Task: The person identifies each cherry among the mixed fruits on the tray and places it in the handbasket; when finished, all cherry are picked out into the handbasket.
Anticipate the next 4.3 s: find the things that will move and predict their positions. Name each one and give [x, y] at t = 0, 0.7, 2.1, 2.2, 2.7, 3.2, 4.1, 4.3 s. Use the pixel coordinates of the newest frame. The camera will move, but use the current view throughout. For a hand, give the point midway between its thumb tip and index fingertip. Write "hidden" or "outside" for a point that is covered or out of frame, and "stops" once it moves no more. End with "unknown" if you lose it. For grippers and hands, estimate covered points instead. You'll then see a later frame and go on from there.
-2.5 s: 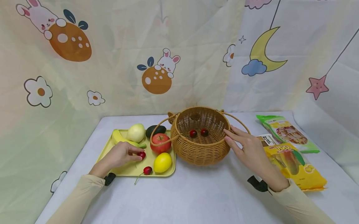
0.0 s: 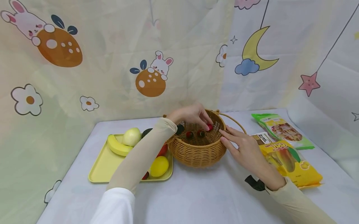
left hand: [212, 128] [212, 130] [212, 130] [212, 129] [212, 117] [184, 120] [135, 169] [138, 172]

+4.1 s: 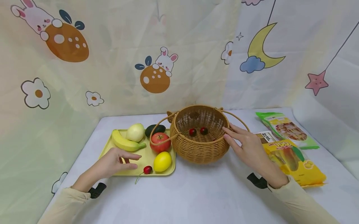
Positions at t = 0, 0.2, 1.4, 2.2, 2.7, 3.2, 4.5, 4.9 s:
red cherry: [148, 170] [148, 170] [148, 168] [141, 166] [137, 146] [164, 127] [209, 121] [208, 124]
left hand: [139, 164] [142, 167] [149, 170] [142, 168] [138, 150] [166, 129] [211, 123] [211, 125]

